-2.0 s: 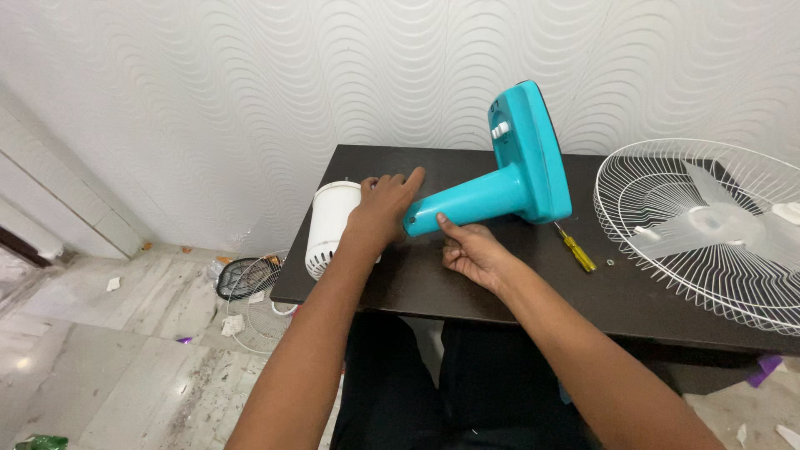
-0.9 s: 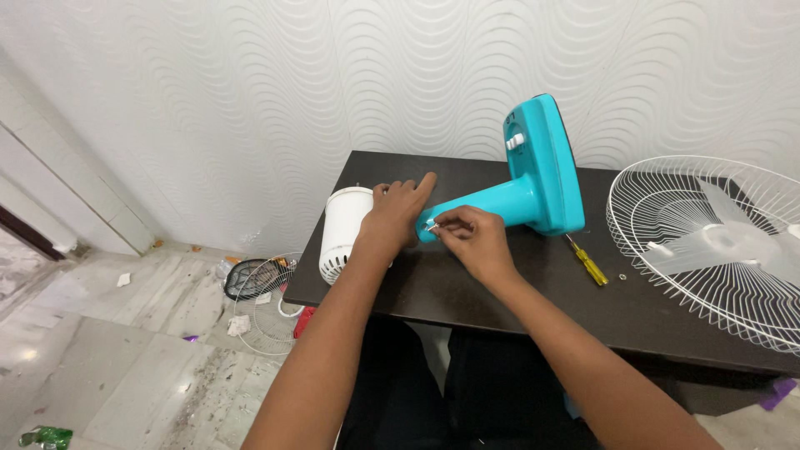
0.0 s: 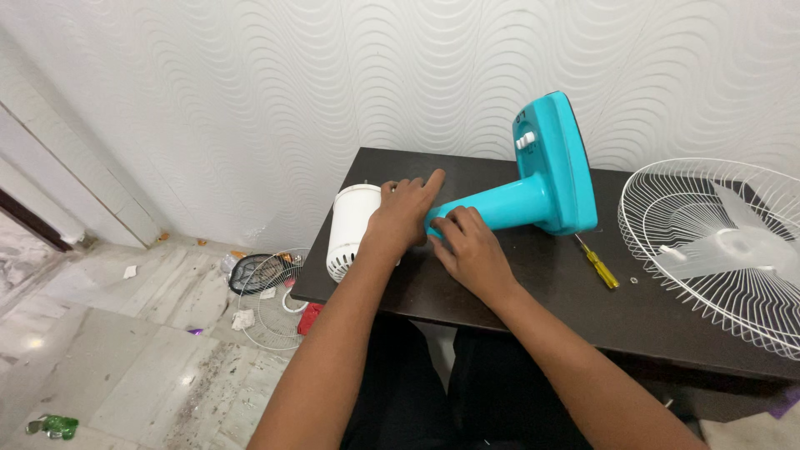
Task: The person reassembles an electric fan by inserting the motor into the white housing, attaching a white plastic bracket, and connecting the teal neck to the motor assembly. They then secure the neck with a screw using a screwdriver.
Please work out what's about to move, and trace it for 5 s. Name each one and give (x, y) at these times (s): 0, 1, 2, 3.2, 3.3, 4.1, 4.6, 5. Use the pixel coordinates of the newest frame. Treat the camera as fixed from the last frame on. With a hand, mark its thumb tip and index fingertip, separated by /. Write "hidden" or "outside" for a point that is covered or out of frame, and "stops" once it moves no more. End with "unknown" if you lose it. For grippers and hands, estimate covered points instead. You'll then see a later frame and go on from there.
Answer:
teal fan base with neck: (534, 194) (516, 183) (516, 186) (519, 178) (522, 176) (517, 171) (507, 145) (507, 142)
white fan motor housing: (352, 231) (353, 232) (373, 248) (378, 242) stops
small metal nut: (634, 280) hidden hidden (506, 249) (503, 245) (453, 225) (441, 208) (436, 206)
left hand: (420, 234)/(437, 173) (427, 239)/(440, 198) (419, 247)/(402, 188) (433, 227)/(440, 200) (435, 226)/(442, 200) (441, 222)/(433, 200) (433, 194)/(423, 183) (430, 186)/(419, 179)
right hand: (433, 240)/(436, 224) (631, 296)/(626, 266) (512, 272)/(505, 258) (501, 248)/(496, 240) (497, 243)/(490, 238) (453, 225)/(452, 224) (443, 210)/(443, 207) (437, 209)/(436, 203)

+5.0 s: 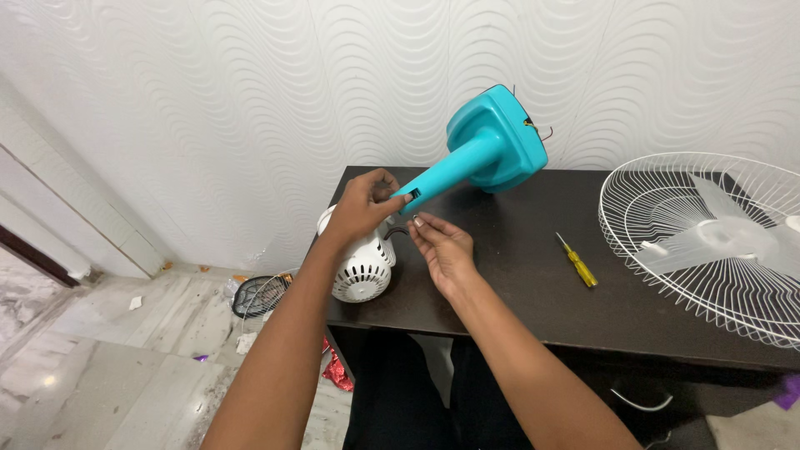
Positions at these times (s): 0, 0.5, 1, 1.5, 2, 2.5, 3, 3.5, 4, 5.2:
right hand: (420, 222)/(419, 216) (415, 218)/(417, 214) (412, 216)/(412, 214) (411, 212)/(406, 219) (416, 214)/(408, 226) (416, 212)/(405, 225) (417, 213)/(406, 226) stops

